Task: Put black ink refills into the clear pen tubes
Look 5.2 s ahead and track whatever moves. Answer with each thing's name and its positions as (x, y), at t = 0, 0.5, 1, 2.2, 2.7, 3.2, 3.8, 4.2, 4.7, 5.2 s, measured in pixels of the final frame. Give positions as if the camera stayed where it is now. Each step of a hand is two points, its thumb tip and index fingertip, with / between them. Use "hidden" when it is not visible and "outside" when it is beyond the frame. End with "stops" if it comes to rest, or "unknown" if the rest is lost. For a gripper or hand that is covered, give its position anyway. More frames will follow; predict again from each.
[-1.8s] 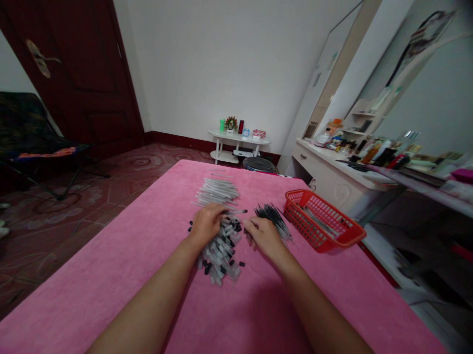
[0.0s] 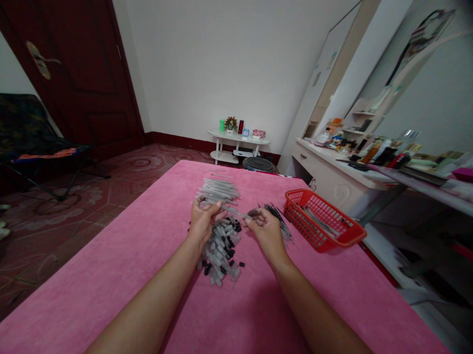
clear pen tube: hidden hidden hidden hidden (216, 212) (221, 210) (223, 212) (225, 215) (201, 194) (225, 211)
black ink refill: hidden hidden hidden hidden hidden (258, 221) (247, 219) (244, 218) hidden hidden
left hand: (222, 204)/(207, 198) (222, 203)/(209, 198) (229, 209)/(219, 208) (206, 213)/(211, 210) (211, 213)/(220, 211) (215, 211)/(223, 210) (216, 213)/(225, 211) (222, 216)/(229, 215) (202, 199)/(204, 195) (223, 215)/(231, 212)
right hand: (246, 219)/(249, 216) (247, 220)/(247, 217) (249, 221)/(247, 219) (304, 205)/(301, 202) (265, 233)/(268, 230) (272, 230)/(270, 230) (268, 226)/(264, 225) (265, 222)/(261, 221) (243, 258)/(241, 254) (247, 229)/(241, 225)

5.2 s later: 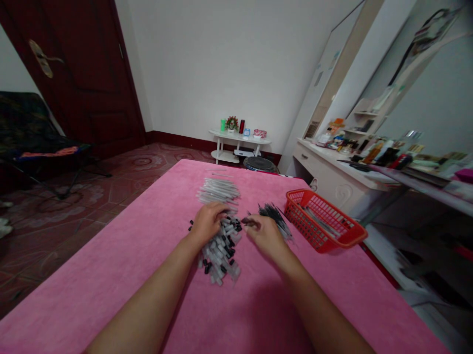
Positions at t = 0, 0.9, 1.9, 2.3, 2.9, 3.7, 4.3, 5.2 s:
clear pen tube: (226, 210) (235, 218) (237, 221) (237, 221) (236, 221) (236, 223) (226, 211) (216, 205)
left hand: (224, 214)/(231, 211) (232, 220)/(238, 218) (234, 224)/(241, 222) (232, 222)/(239, 219) (231, 224)/(239, 222) (233, 225)/(240, 223) (228, 214)/(233, 211) (218, 200)/(206, 190)
right hand: (247, 229)/(241, 225) (250, 222)/(247, 221) (250, 219)/(251, 229) (248, 221)/(250, 230) (248, 221)/(249, 231) (248, 223)/(248, 229) (242, 230)/(240, 236) (243, 226)/(242, 224)

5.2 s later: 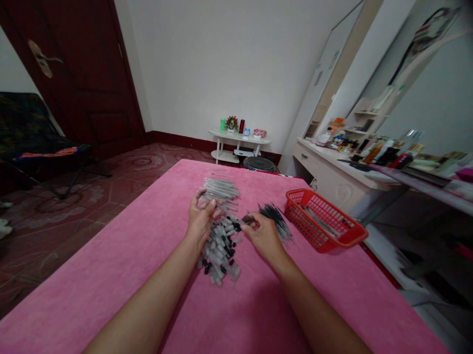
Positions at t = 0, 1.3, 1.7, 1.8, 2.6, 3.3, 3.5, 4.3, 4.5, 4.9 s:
clear pen tube: (216, 205) (233, 215) (282, 193) (305, 195) hidden hidden hidden hidden hidden hidden
clear pen tube: hidden hidden hidden hidden (218, 209) (223, 209) (224, 216) (204, 193) (207, 195) (226, 211)
left hand: (217, 200)/(205, 190) (240, 213)/(229, 203) (221, 206)/(224, 197) (210, 209)/(215, 199) (215, 212)/(223, 209) (218, 213)/(225, 210) (220, 216)/(229, 213) (206, 199)/(206, 194) (208, 200)/(210, 195) (221, 213)/(229, 210)
right hand: (243, 226)/(242, 224) (246, 231)/(248, 233) (285, 207)/(282, 204) (308, 204)/(310, 202) (263, 231)/(260, 227) (262, 223)/(255, 222) (264, 223)/(255, 222) (237, 240)/(234, 237) (234, 244)/(232, 242) (246, 224)/(247, 228)

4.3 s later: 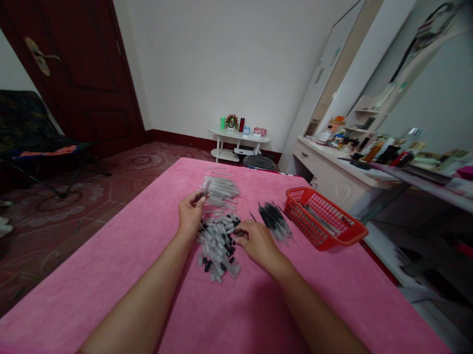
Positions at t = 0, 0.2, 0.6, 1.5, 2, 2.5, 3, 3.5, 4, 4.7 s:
clear pen tube: (205, 191) (207, 194) (227, 210) (232, 213) (233, 214) (234, 215) stops
left hand: (206, 197)/(207, 192) (208, 198)/(210, 193) (221, 211)/(229, 208) (225, 214)/(233, 212) (225, 214)/(233, 212) (227, 216)/(235, 213) (228, 217)/(236, 213) stops
right hand: (238, 238)/(235, 235) (235, 242)/(232, 240) (247, 222)/(248, 226) (251, 220)/(249, 219) (251, 220)/(249, 220) (251, 220)/(249, 220) (251, 216)/(251, 220) (251, 217)/(252, 228) (250, 217)/(252, 228) (251, 215)/(252, 232)

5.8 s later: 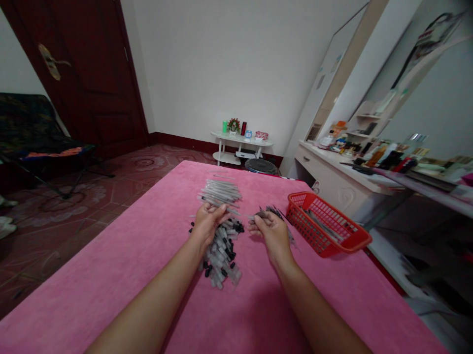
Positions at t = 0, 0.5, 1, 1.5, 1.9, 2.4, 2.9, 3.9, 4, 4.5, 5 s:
clear pen tube: (221, 210) (233, 213) (236, 218) (292, 194) hidden hidden hidden hidden hidden hidden hidden
clear pen tube: hidden hidden hidden hidden hidden (223, 214) (226, 214) (229, 219) (230, 220) (208, 201) (209, 208)
black ink refill: hidden hidden hidden hidden hidden (255, 215) (249, 222) (247, 223) (246, 225) (214, 197) hidden
pile of clear and black pen caps: (222, 253) (222, 253) (222, 253) (222, 253) (222, 253) (222, 253) (222, 253) (222, 253) (222, 253) (218, 244) (218, 239)
left hand: (228, 206)/(220, 204) (235, 210)/(228, 209) (241, 217)/(229, 215) (218, 206)/(220, 205) (212, 219)/(217, 215) (221, 216)/(229, 215) (221, 217)/(230, 215) (223, 220)/(233, 219) (223, 220)/(234, 220) (206, 207)/(211, 201) (210, 210)/(216, 205)
right hand: (255, 216)/(257, 216) (251, 221)/(251, 219) (252, 225)/(254, 227) (303, 205)/(303, 205) (296, 212)/(294, 211) (266, 226)/(265, 227) (264, 228)/(261, 228) (261, 226)/(257, 226) (258, 227)/(254, 228) (208, 283)/(208, 256) (222, 250)/(215, 242)

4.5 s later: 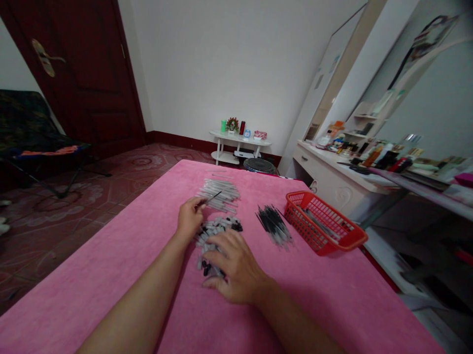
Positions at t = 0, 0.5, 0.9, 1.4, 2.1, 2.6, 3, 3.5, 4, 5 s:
clear pen tube: (207, 201) (208, 207) (214, 211) (218, 212) (231, 218) stops
pile of clear and black pen caps: (217, 243) (217, 238) (227, 243) stops
left hand: (204, 206)/(210, 200) (208, 209)/(215, 204) (212, 213)/(220, 209) (217, 215)/(225, 212) (223, 220)/(232, 217) stops
right hand: (207, 282)/(206, 256) (220, 249)/(214, 241) (244, 232)/(242, 227) (254, 224)/(249, 220) (243, 225)/(244, 223) (245, 224)/(243, 221) (244, 225)/(243, 222) (246, 220)/(242, 227) stops

